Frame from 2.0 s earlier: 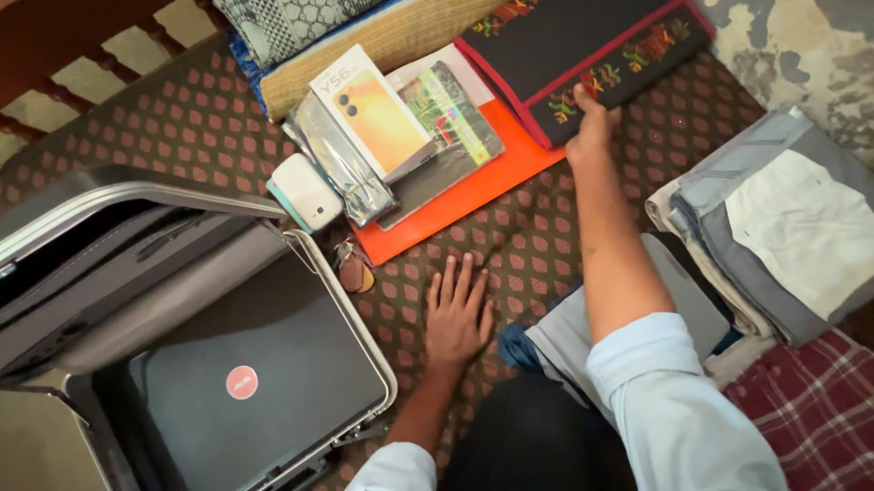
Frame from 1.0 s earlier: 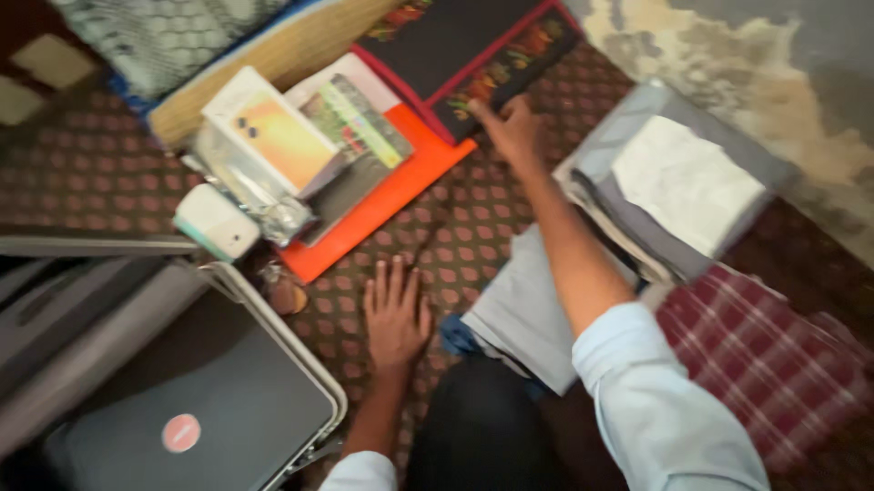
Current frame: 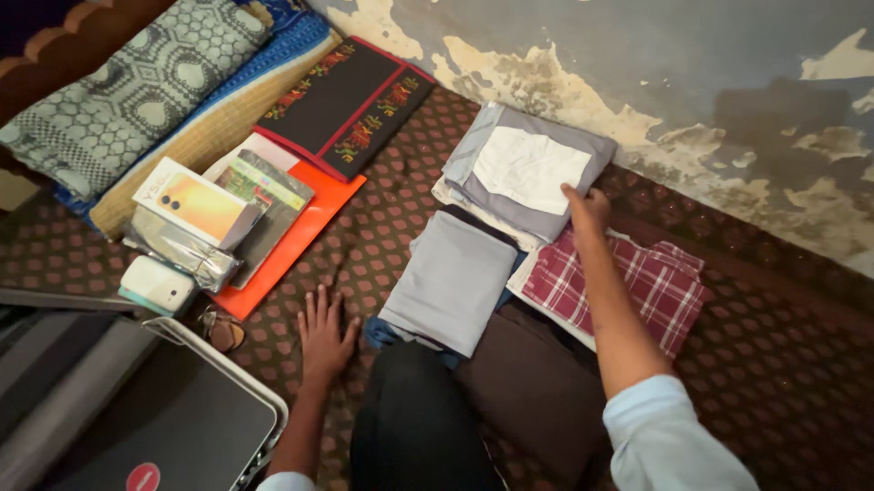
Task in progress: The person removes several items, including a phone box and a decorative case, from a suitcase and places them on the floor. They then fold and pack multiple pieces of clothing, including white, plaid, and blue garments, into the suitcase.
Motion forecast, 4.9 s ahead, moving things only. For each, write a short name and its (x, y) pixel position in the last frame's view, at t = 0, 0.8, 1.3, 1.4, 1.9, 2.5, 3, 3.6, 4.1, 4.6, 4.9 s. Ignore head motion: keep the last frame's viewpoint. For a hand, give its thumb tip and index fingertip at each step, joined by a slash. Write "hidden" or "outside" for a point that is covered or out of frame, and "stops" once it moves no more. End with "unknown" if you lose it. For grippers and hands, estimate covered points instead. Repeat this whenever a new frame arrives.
folded grey trousers with white pocket: (527, 169) (503, 138) (354, 185) (286, 251) outside (91, 443) (112, 438) (76, 480) (72, 476) (75, 465) (80, 469)
left hand: (355, 321)/(337, 296) (320, 388)/(327, 376) (314, 424)/(322, 393) (279, 438)/(292, 390) outside outside (67, 479)/outside outside outside/(64, 473) outside/(70, 468) outside/(81, 475)
right hand: (564, 189)/(570, 190) (524, 128)/(547, 103) (380, 184)/(402, 137) (322, 242)/(336, 187) (223, 433)/(214, 392) (206, 393)/(196, 370) (223, 379)/(211, 375) (187, 440)/(152, 419) (195, 433)/(160, 409) (202, 416)/(186, 415) (204, 421)/(190, 417)

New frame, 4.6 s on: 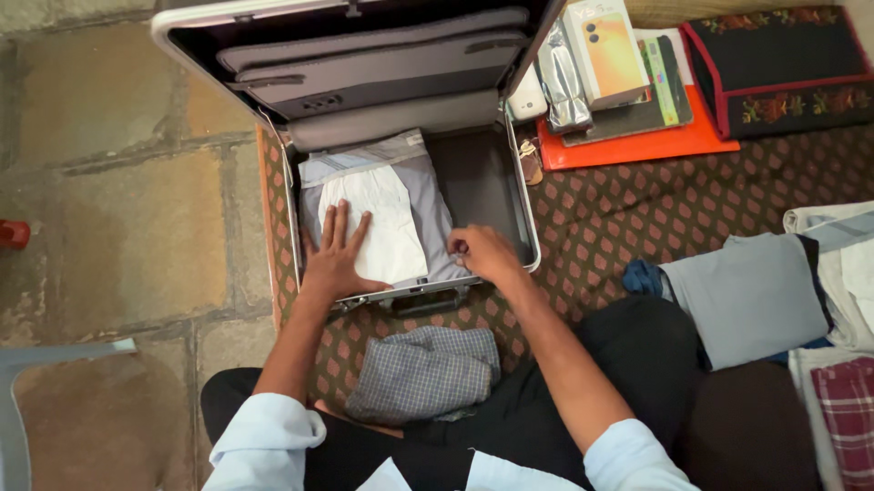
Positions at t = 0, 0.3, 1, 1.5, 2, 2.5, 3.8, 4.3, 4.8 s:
folded grey trousers with white pocket: (376, 215) (374, 220) (383, 246) (383, 246) (383, 246) (383, 246) (383, 246) (383, 246) hidden
folded cream trousers with blue waistband: (841, 266) (841, 266) outside outside outside (718, 185) (429, 203) (418, 202) (381, 217)
left hand: (388, 295)/(366, 212) (374, 272)/(361, 220) (387, 257)/(397, 243) (381, 261)/(392, 238) (377, 276)/(378, 244) (402, 263)/(402, 240) (378, 214)/(350, 182) (376, 210)/(364, 180) (333, 233)/(324, 205)
right hand: (457, 259)/(450, 248) (456, 264)/(449, 251) outside outside outside (694, 224)/(692, 183) (509, 229)/(507, 200) (500, 223)/(498, 204) (471, 252)/(473, 227)

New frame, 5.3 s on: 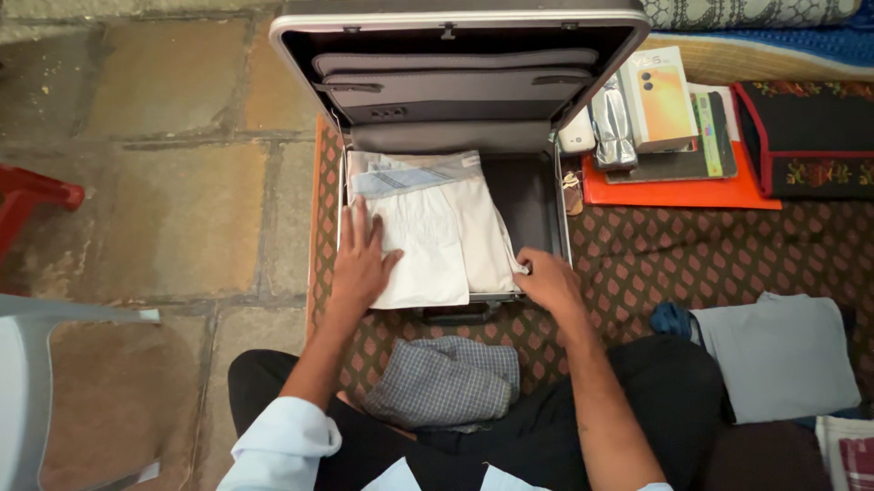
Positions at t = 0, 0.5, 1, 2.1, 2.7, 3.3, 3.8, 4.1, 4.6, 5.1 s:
folded cream trousers with blue waistband: (426, 229) (410, 222) (423, 218) (417, 213) (417, 218) (414, 220) (420, 222) (419, 221) stops
left hand: (399, 252)/(375, 218) (419, 291)/(410, 224) (391, 289)/(415, 233) (435, 284)/(431, 262) (367, 292)/(393, 237) (368, 297)/(394, 226) (419, 239)/(383, 167) (422, 205)/(382, 156) (435, 205)/(402, 162) (489, 203)/(477, 164)
right hand: (517, 274)/(520, 262) (477, 272)/(477, 249) (436, 286)/(441, 288) (451, 276)/(444, 267) (462, 274)/(448, 280) (461, 276)/(461, 258) (469, 277)/(462, 234) (479, 276)/(464, 232) (477, 280)/(464, 233) (476, 280)/(481, 241)

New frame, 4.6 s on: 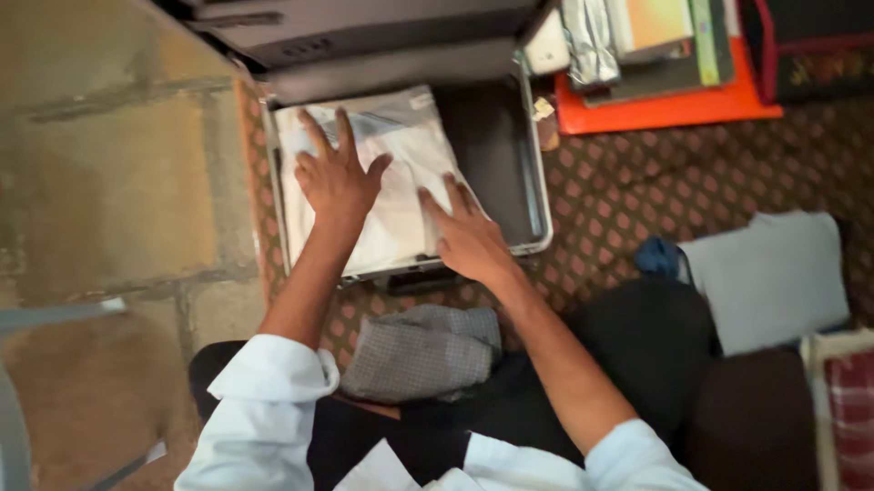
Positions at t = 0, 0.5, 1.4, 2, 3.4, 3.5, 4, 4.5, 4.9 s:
folded maroon plaid shirt: (854, 416) (854, 416) (854, 416) (854, 416) outside outside outside outside (635, 254)
left hand: (388, 160)/(341, 111) (452, 149)/(433, 103) (447, 179)/(447, 145) (456, 168)/(449, 143) (867, 424)/(839, 394) outside/(838, 378) outside (740, 390)/(772, 351) (506, 278)/(510, 230)
right hand: (445, 243)/(424, 191) (443, 243)/(445, 197) (514, 206)/(527, 160) (724, 188)/(724, 172) outside outside outside (860, 476)/(863, 455) (686, 281)/(725, 220)

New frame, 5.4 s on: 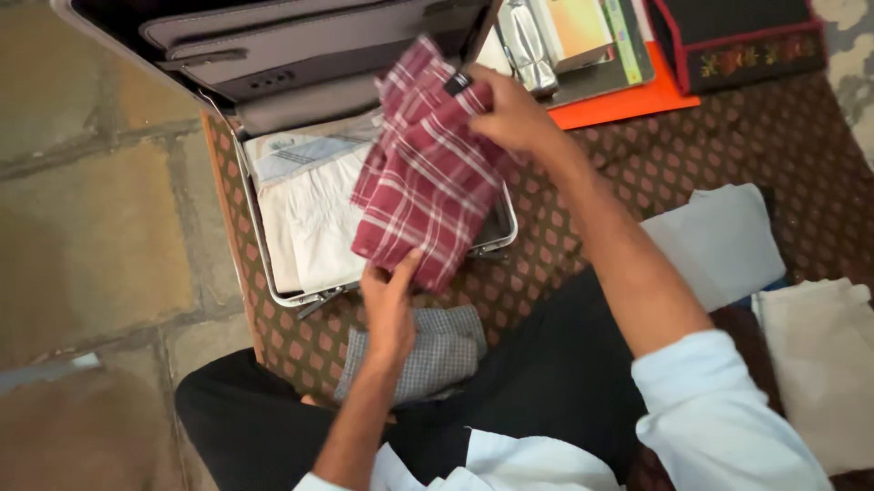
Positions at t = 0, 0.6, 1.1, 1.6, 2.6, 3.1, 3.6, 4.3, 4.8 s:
folded maroon plaid shirt: (430, 164) (418, 170) (426, 158) (416, 150) (419, 165) (419, 160) stops
left hand: (415, 257)/(401, 236) (459, 225)/(431, 212) (406, 191)/(356, 162) (414, 176)/(388, 134) (419, 221)/(397, 166) (421, 242)/(406, 180) (409, 194)/(372, 181) (412, 175)/(368, 111) (425, 208)/(387, 139)
right hand: (473, 129)/(465, 78) (414, 111)/(383, 89) (415, 97)/(405, 58) (419, 173)/(431, 127) (451, 235)/(425, 183) (451, 234)/(418, 175) (448, 222)/(412, 172) (421, 178)/(422, 133) (409, 174)/(403, 128)

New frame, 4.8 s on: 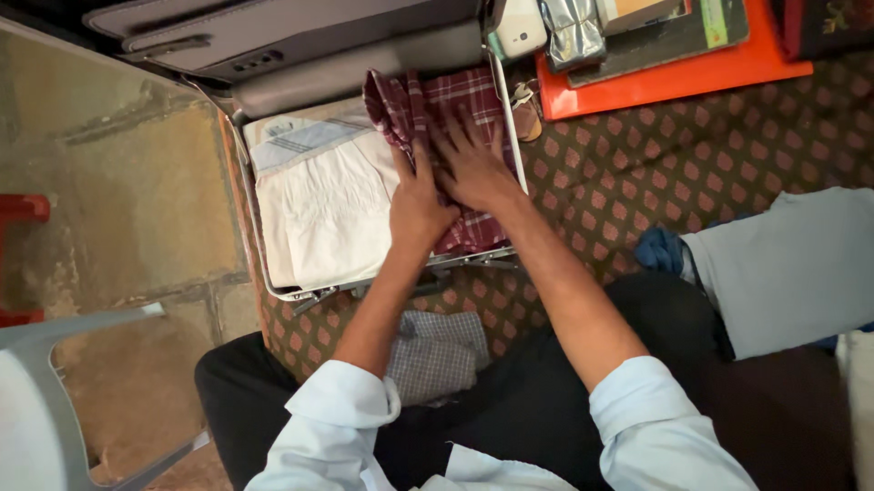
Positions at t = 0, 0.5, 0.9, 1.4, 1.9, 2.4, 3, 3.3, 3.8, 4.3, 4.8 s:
folded maroon plaid shirt: (448, 153) (441, 168) (451, 176) (454, 167) (439, 174) stops
folded pale blue and black garment: (785, 270) (785, 270) (785, 270) (785, 270) (785, 270) (785, 270) (809, 334) (806, 324) (780, 273) (525, 202) (472, 177)
left hand: (454, 208)/(413, 137) (418, 191)/(406, 141) (423, 165)/(392, 116) (416, 162)/(390, 116) (425, 176)/(384, 122) (689, 294)/(691, 261) (775, 307)/(775, 271) (764, 299)/(766, 266) (730, 276)/(728, 231) (503, 183)/(530, 163) (423, 168)/(388, 116)
right hand: (438, 171)/(432, 122) (410, 184)/(408, 139) (430, 171)/(427, 123) (435, 197)/(440, 159) (456, 267)/(464, 253) (801, 320)/(826, 303) (832, 401)/outside (833, 375)/outside (844, 336)/outside (629, 269)/(605, 136) (526, 199)/(505, 118)

